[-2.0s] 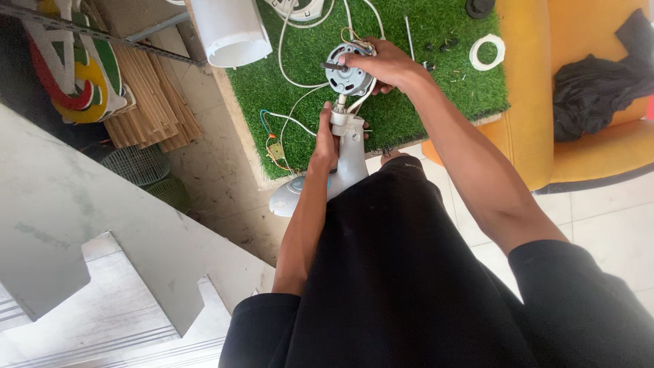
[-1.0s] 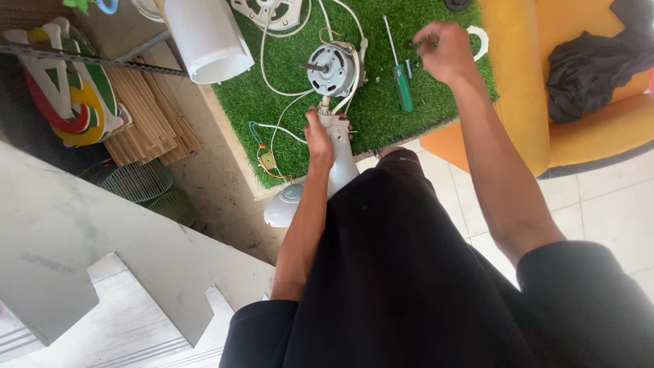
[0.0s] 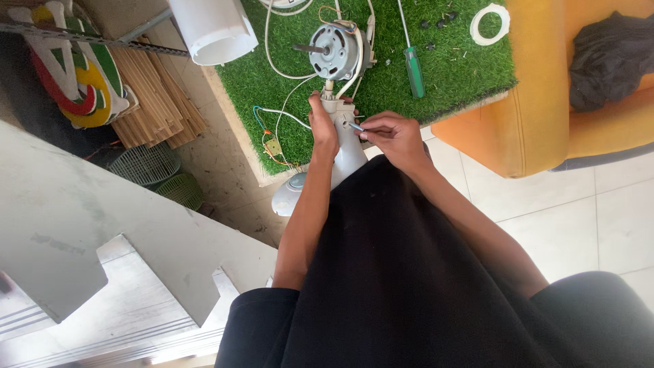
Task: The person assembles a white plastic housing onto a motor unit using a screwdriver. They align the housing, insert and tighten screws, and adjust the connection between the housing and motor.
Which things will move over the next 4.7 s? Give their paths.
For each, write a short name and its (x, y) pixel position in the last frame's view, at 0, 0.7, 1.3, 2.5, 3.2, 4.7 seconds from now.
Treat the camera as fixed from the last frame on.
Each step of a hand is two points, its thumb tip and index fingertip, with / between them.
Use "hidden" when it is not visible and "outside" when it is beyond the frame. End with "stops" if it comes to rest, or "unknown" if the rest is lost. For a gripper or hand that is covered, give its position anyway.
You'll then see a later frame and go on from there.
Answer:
fan motor with white plastic stand housing: (339, 110) (340, 109) (341, 110) (344, 110) (341, 108) (364, 116)
silver bolt: (356, 127) (348, 123) (352, 125) (352, 126) (351, 122) (370, 138)
left hand: (314, 92)/(348, 100) (315, 90)/(349, 99) (314, 95)/(350, 92) (322, 103)/(350, 99) (315, 97)/(349, 94) (333, 96)/(381, 98)
right hand: (363, 135)/(360, 126) (356, 130)/(353, 126) (353, 129)/(355, 122) (355, 133)/(356, 131) (349, 72)/(353, 79) (374, 57)/outside

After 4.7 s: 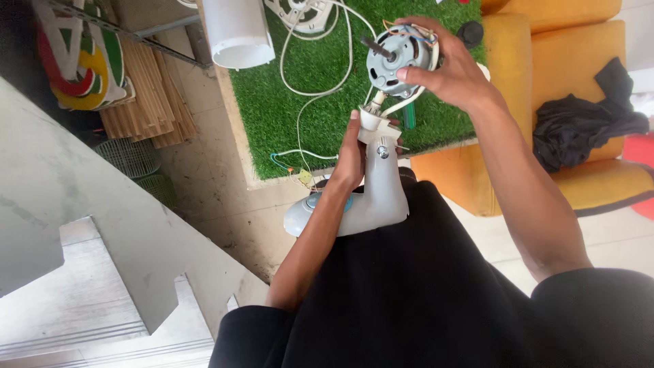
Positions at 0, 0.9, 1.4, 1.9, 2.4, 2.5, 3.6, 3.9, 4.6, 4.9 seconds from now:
fan motor with white plastic stand housing: (379, 131) (383, 136) (380, 136) (374, 131) (375, 119) (374, 117) (377, 125) (371, 119) (425, 125) (443, 132)
left hand: (354, 109)/(395, 120) (390, 155)/(383, 132) (388, 157)/(381, 132) (383, 151)/(369, 127) (382, 139)/(373, 118) (382, 136)/(372, 114) (385, 158)/(369, 115) (378, 141)/(365, 116) (387, 95)/(391, 89) (386, 99)/(391, 94)
right hand: (400, 79)/(404, 23) (400, 87)/(401, 28) (396, 86)/(398, 23) (385, 81)/(395, 15) (386, 68)/outside (388, 63)/outside (413, 69)/(402, 6) (397, 69)/(393, 14) (482, 88)/(483, 31) (514, 99)/(515, 41)

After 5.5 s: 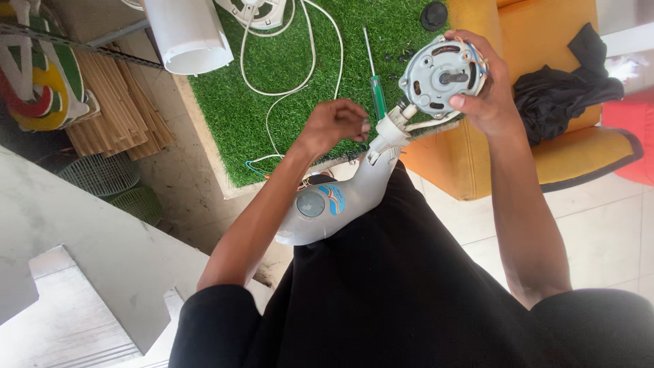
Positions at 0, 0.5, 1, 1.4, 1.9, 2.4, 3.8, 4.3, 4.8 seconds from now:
fan motor with white plastic stand housing: (390, 136) (378, 144) (338, 158) (306, 168) (296, 146) (304, 119) (299, 117) (304, 113) (311, 112)
green-handled screwdriver: (375, 78) (375, 78) (375, 78) (375, 78) (375, 78) (375, 78) (336, 153) (340, 145) (362, 148)
small metal nut: (365, 131) (358, 147) hidden hidden hidden hidden hidden hidden hidden
left hand: (363, 128)/(363, 121) (358, 148)/(363, 137) (326, 156)/(331, 142) (294, 170)/(301, 147) (305, 167)/(296, 151) (312, 133)/(309, 127) (300, 126)/(307, 129) (308, 125)/(301, 121) (314, 127)/(305, 123)
right hand: (455, 101)/(452, 37) (440, 106)/(437, 41) (392, 121)/(389, 59) (346, 140)/(347, 73) (322, 103)/(325, 50) (309, 66)/(313, 32) (359, 170)/(352, 145) (364, 162)/(354, 137) (378, 164)/(371, 140)

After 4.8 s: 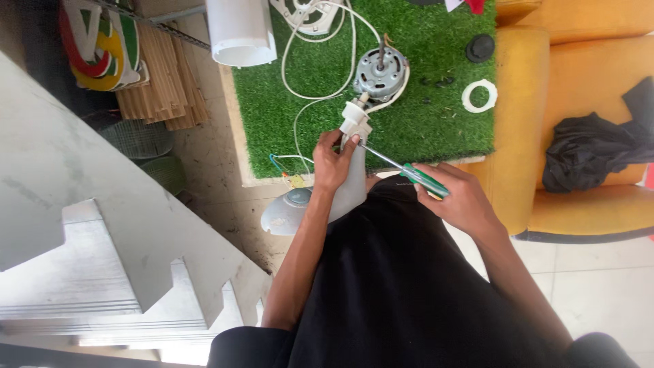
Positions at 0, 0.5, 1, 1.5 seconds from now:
fan motor with white plastic stand housing: (356, 123) (362, 126) (364, 129) (366, 134)
green-handled screwdriver: (406, 170) (420, 170) (417, 175) (416, 180)
left hand: (356, 138)/(347, 132) (364, 141)/(350, 135) (368, 146)/(351, 132) (373, 152)/(355, 132)
right hand: (416, 187)/(414, 162) (429, 185)/(424, 164) (427, 187)/(430, 171) (424, 192)/(431, 180)

